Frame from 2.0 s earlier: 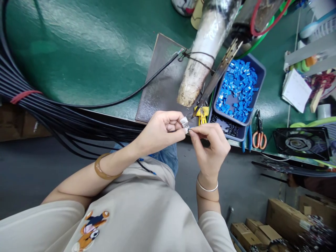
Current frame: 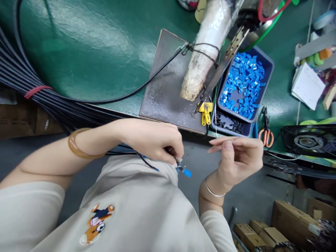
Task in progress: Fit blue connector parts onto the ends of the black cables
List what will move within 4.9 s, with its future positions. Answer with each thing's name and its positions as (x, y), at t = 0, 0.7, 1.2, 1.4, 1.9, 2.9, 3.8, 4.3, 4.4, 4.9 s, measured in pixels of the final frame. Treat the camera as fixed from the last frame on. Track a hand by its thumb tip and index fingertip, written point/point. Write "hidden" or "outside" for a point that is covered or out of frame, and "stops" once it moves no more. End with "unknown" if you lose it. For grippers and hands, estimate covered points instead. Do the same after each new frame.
black cable: (171, 152) (169, 128) (173, 129) (170, 128) (171, 123) (175, 116) (175, 119) (170, 122) stops
small blue connector: (187, 173) (192, 131) (196, 125) (196, 124) (196, 122) (198, 115) (196, 119) stops
thin solder wire: (216, 131) hidden hidden hidden (205, 128) (195, 120) hidden hidden hidden (188, 127)
left hand: (170, 166)/(168, 172) (185, 135)/(184, 135) (185, 130)/(185, 133) (186, 130)/(186, 132) (190, 124)/(188, 126) (192, 118)/(190, 121) (192, 121)/(190, 123) (189, 124)/(186, 123) stops
right hand: (223, 141)/(230, 145) (195, 128)/(197, 132) (191, 129)/(191, 132) (191, 128)/(190, 132) (222, 130)/(232, 124) (196, 125)/(198, 126) (194, 127)/(195, 127) (198, 126)/(199, 126) (199, 128)/(200, 129) (192, 132)/(193, 130)

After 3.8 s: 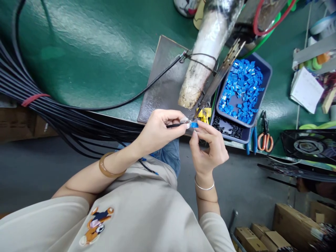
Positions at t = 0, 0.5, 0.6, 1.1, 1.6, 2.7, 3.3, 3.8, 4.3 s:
small blue connector: (194, 125) (192, 125) (193, 127) (192, 126) (189, 130) (196, 121) (196, 121) (194, 122) (193, 122)
thin solder wire: hidden hidden hidden (186, 134) hidden (193, 123) hidden hidden hidden
left hand: (190, 127)/(188, 130) (187, 130)/(184, 130) (187, 131)/(185, 131) (187, 130)/(183, 129) (186, 132)/(182, 131) (187, 124)/(185, 122) stops
right hand: (192, 133)/(193, 134) (196, 133)/(197, 133) (197, 135)/(198, 136) (190, 138)/(190, 137) (189, 138)/(189, 140) (193, 128)/(195, 130) (194, 129)/(194, 129) stops

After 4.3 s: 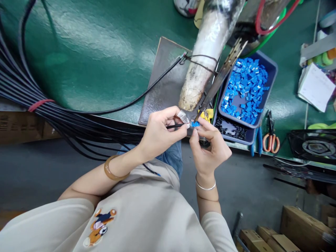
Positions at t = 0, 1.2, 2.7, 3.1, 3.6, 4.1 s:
black cable: (156, 81) (156, 81) (151, 87) (144, 113) (172, 141) (170, 136)
thin solder wire: hidden (194, 123) (254, 151) (240, 103) (244, 89) (241, 102)
left hand: (189, 127)/(186, 125) (186, 123)/(187, 131) (150, 94)/(144, 94) (164, 116)/(161, 116) (188, 149)/(187, 147) (186, 140)/(182, 141)
right hand: (193, 132)/(194, 134) (196, 128)/(196, 130) (307, 219)/(263, 180) (253, 139)/(243, 141) (245, 131)/(244, 133) (239, 131)/(238, 133)

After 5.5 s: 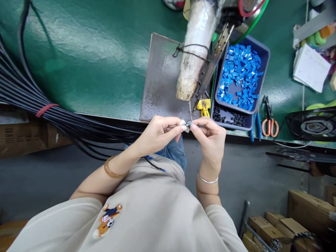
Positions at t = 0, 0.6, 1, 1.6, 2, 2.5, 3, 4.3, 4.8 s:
thin solder wire: (191, 111) (191, 113) (194, 113) (192, 114) (188, 115) (195, 115) (195, 117) (201, 112) (200, 113)
small black plastic part: (191, 125) (188, 127) (197, 126) (190, 131) (187, 130) (191, 130) (189, 131) (198, 125) (190, 125)
left hand: (190, 130)/(179, 141) (188, 127)/(180, 136) (187, 126)/(181, 131) (190, 134)/(187, 135) (187, 132)/(180, 136) (187, 131)/(184, 133) (186, 130)/(181, 135) (187, 125)/(182, 129) (187, 127)/(183, 130)
right hand: (190, 125)/(190, 127) (189, 128)/(188, 129) (200, 125)/(197, 125) (192, 130)/(190, 132) (187, 132)/(185, 132) (194, 133)/(191, 126) (193, 134)/(187, 130) (198, 127)/(200, 126) (193, 126)/(191, 124)

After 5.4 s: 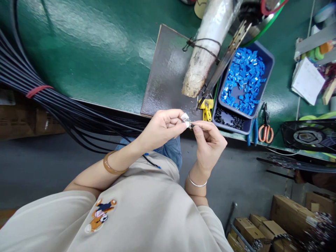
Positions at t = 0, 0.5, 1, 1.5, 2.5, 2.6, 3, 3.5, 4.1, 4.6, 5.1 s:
black cable: (175, 124) (174, 124) (173, 127) (173, 128) (169, 129) (173, 130) (157, 134) (160, 117) (173, 118) (176, 119) (178, 114)
thin solder wire: (203, 113) (203, 114) (204, 112) (204, 113) (204, 113) (213, 129) (249, 82) (237, 87) hidden hidden (197, 120)
small black plastic part: (192, 125) (191, 126) (192, 124) (192, 124) (190, 127) (195, 128) (171, 140) (179, 111) (190, 120) (192, 121) hidden
small blue connector: hidden hidden hidden hidden hidden hidden hidden hidden (204, 122) (197, 117) (197, 113)
left hand: (190, 125)/(184, 129) (189, 125)/(183, 129) (190, 126)/(187, 129) (190, 126)/(188, 130) (185, 129)/(184, 130) (188, 133)/(188, 132) (173, 141)/(169, 144) (176, 115)/(175, 117) (190, 122)/(185, 122) (191, 123)/(186, 126) (194, 116)/(187, 123)
right hand: (194, 125)/(192, 125) (194, 125)/(191, 125) (196, 124)/(192, 125) (196, 124)/(192, 125) (192, 128)/(194, 126) (228, 136)/(230, 128) (253, 108)/(255, 110) (244, 95)/(244, 97) (205, 125)/(208, 130) (203, 128)/(204, 126) (197, 125)/(198, 128)

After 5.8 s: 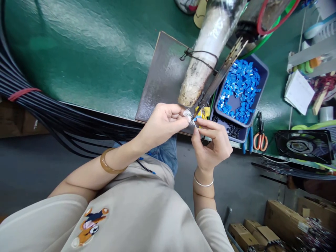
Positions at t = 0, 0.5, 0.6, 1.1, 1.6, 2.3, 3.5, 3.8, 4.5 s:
black cable: (176, 118) (176, 118) (176, 118) (176, 119) (176, 119) (176, 119) (175, 126) (173, 127) (175, 125)
small blue connector: (195, 120) (196, 119) (196, 120) (196, 119) (196, 120) (196, 119) (192, 126) (189, 129) (190, 128)
left hand: (192, 121)/(186, 127) (187, 123)/(183, 127) (187, 123)/(186, 126) (187, 122)/(186, 126) (189, 122)/(184, 127) (187, 122)/(181, 126) (190, 128)/(183, 133) (187, 132)/(182, 135) (186, 128)/(183, 133)

